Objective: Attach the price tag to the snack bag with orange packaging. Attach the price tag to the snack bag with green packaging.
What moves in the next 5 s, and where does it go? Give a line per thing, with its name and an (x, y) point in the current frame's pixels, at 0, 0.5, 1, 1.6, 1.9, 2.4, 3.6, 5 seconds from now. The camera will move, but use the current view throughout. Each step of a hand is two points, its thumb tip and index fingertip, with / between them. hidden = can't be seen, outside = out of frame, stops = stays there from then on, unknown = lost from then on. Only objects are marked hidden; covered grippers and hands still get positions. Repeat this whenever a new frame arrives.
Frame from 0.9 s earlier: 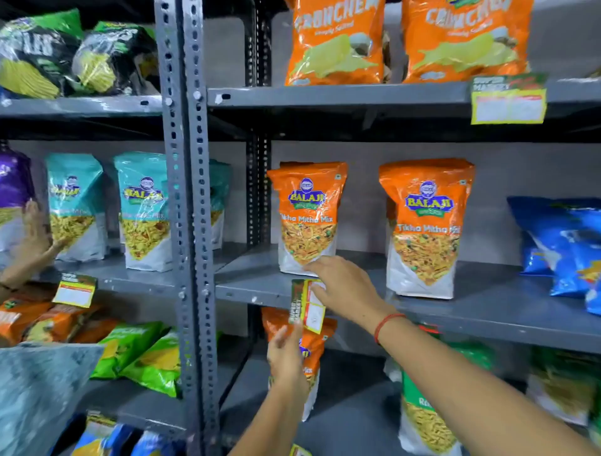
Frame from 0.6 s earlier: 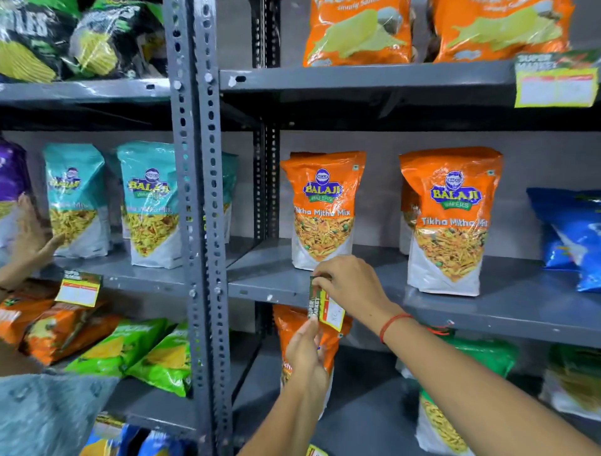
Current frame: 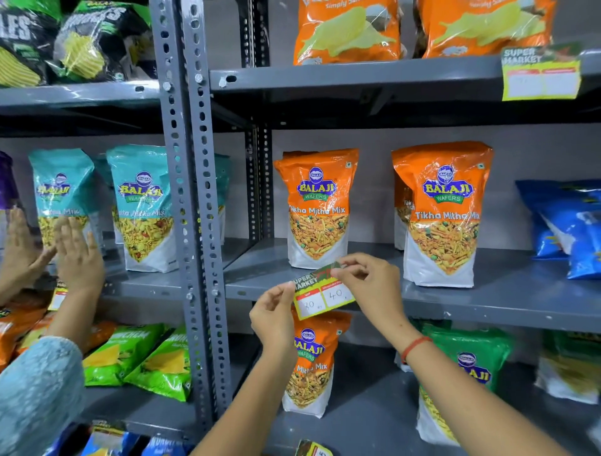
green and yellow price tag marked 80/40: (322, 291) (314, 333) (317, 311) stops
left hand: (292, 286)/(293, 288) (291, 315)/(291, 319) (292, 292)/(292, 294) (378, 254)/(364, 251) outside outside outside outside
right hand: (333, 270)/(338, 263) (335, 317)/(338, 323) (338, 295)/(343, 299) (404, 293)/(415, 290) outside outside outside outside

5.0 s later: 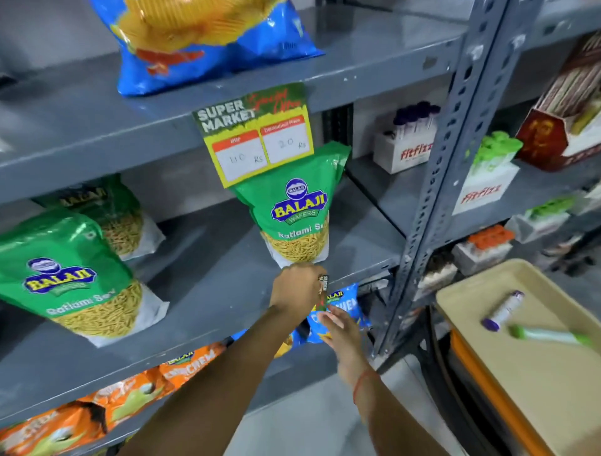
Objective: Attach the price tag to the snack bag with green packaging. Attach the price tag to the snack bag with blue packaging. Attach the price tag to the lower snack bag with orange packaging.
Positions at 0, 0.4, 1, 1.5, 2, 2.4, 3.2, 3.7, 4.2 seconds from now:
green and yellow price tag: (321, 292) (315, 294) (322, 326) (322, 302) (308, 303) (264, 323) hidden hidden hidden
left hand: (314, 283)/(325, 276) (310, 272)/(311, 272) (301, 317)/(301, 322) (299, 298)/(299, 301) (289, 315)/(281, 326) (72, 426)/(76, 447) outside outside outside
right hand: (318, 316)/(324, 310) (327, 302)/(329, 311) (335, 311)/(335, 311) (340, 288)/(340, 289) (329, 289)/(341, 286) (74, 400)/(77, 387) outside outside outside

